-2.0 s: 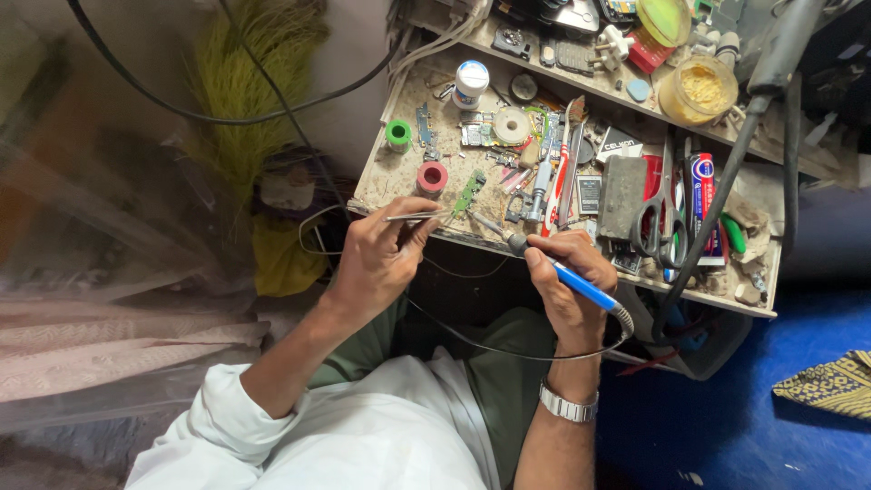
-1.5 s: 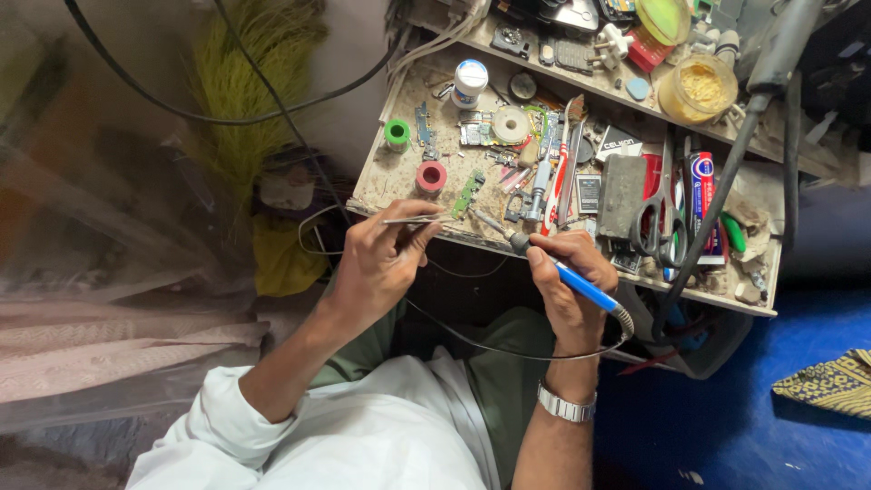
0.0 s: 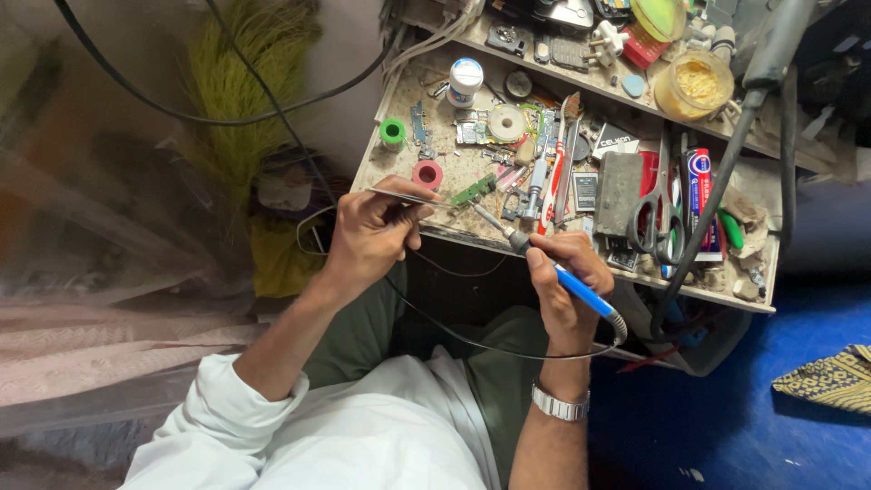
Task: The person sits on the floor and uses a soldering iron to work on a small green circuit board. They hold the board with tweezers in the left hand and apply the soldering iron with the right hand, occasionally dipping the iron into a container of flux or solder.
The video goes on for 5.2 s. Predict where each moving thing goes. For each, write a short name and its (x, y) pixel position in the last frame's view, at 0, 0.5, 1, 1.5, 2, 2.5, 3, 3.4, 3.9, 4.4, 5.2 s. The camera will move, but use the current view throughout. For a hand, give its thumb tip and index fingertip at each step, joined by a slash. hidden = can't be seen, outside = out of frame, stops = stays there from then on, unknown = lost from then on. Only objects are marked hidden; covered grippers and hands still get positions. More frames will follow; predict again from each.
blue-handled soldering iron: (553, 268) (542, 272) (536, 273) (536, 273) (538, 272) (540, 271) (540, 270) (541, 271) stops
metal tweezers: (410, 197) (399, 204) (397, 204) (396, 209) (397, 207) (398, 210) (397, 207) (397, 206) (398, 206) (397, 205) (392, 198)
left hand: (428, 208)/(434, 199) (421, 213)/(423, 204) (421, 213)/(422, 205) (424, 216)/(423, 205) (424, 215)/(424, 205) (424, 218)/(425, 207) (425, 217)/(426, 206) (425, 215)/(425, 205) (424, 214)/(424, 205) (422, 215)/(422, 204) (414, 206)/(415, 195)
right hand: (531, 252)/(535, 238) (520, 255)/(525, 244) (510, 260)/(519, 245) (512, 258)/(520, 247) (516, 258)/(522, 245) (518, 254)/(524, 242) (518, 255)/(524, 243) (516, 258)/(524, 245) stops

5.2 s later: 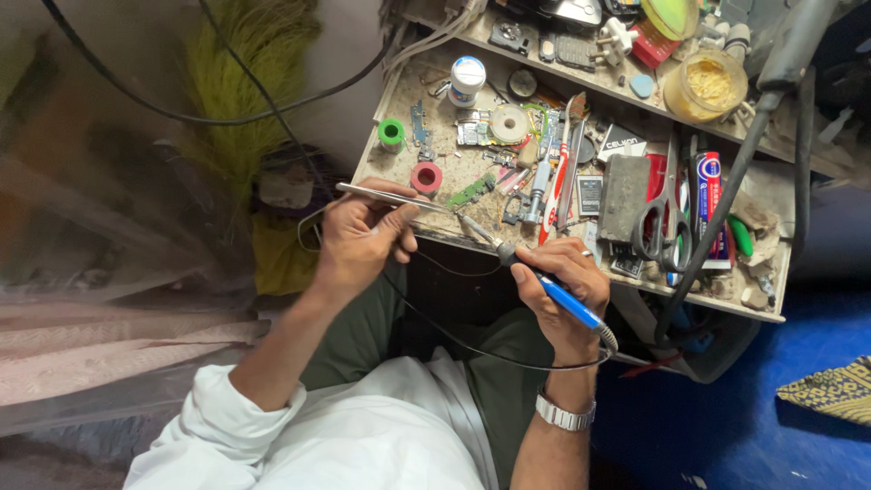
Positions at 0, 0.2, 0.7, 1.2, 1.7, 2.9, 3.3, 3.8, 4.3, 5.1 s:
blue-handled soldering iron: (539, 279) (541, 278) (540, 280) (540, 280) (540, 278) (553, 241) (545, 243) (548, 250) (550, 255) (548, 268)
metal tweezers: (393, 197) (410, 175) (419, 177) (425, 172) (428, 172) (442, 144) (435, 145) (441, 155) (443, 163) (438, 171)
left hand: (416, 206)/(416, 195) (422, 194)/(429, 179) (430, 199)/(438, 180) (433, 195)/(436, 172) (428, 194)/(436, 167) (448, 162)/(449, 149) (442, 168)/(445, 148) (449, 175)/(449, 158) (447, 177)/(451, 162) (442, 191)/(444, 176)
right hand: (513, 265)/(523, 251) (515, 265)/(524, 250) (512, 266)/(522, 251) (513, 266)/(523, 251) (514, 265)/(523, 249) (532, 227)/(537, 213) (525, 231)/(528, 217) (529, 239)/(533, 225) (532, 244)/(535, 230) (526, 256)/(533, 242)

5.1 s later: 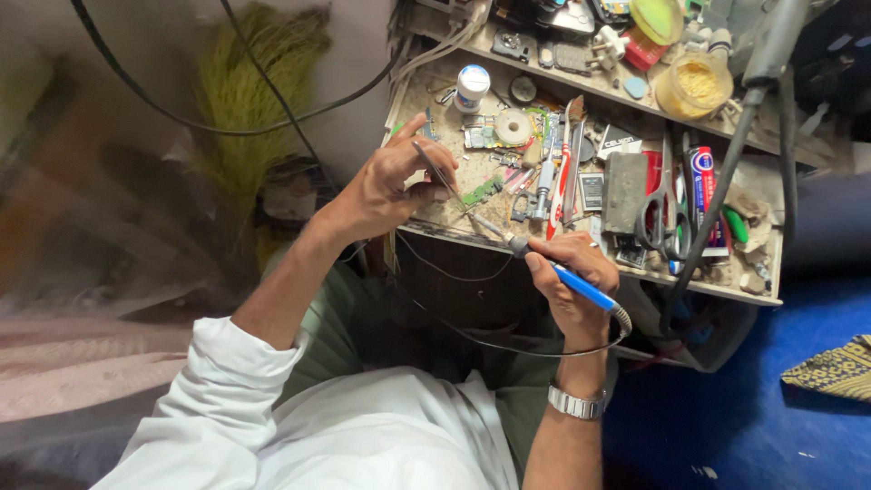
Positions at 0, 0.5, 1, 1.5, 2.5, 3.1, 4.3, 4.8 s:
blue-handled soldering iron: (551, 265) (554, 263) (588, 239) (554, 172) (648, 58) (635, 1) (570, 265) (558, 266)
metal tweezers: (441, 176) (444, 175) (394, 141) (501, 199) (639, 76) (645, 10) hidden (428, 180)
left hand: (445, 195)/(448, 180) (447, 192)/(454, 173) (430, 174)/(435, 160) (516, 231)/(513, 217) (642, 89)/(610, 112) (637, 26)/(604, 52) (476, 223)/(482, 240) (436, 186)/(437, 175)
right hand: (529, 255)/(535, 241) (532, 252)/(538, 237) (566, 238)/(577, 214) (537, 213)/(548, 161) (301, 314)/(189, 361) (292, 325)/(238, 326) (552, 234)/(580, 225) (538, 251)/(542, 230)

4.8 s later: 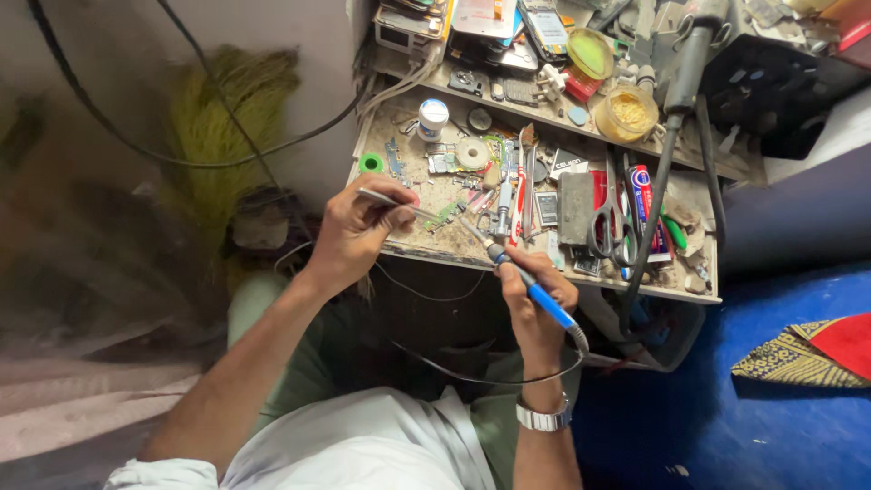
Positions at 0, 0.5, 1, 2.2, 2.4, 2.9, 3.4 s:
blue-handled soldering iron: (525, 280) (515, 298) stops
metal tweezers: (397, 204) (385, 224) (388, 224) (392, 201) stops
left hand: (406, 209)/(406, 199) (390, 230)/(390, 218) (393, 228)/(393, 219) (396, 208)/(392, 184) (401, 212)/(394, 191) stops
right hand: (506, 267)/(508, 247) (496, 285)/(502, 275) (493, 284)/(498, 274) stops

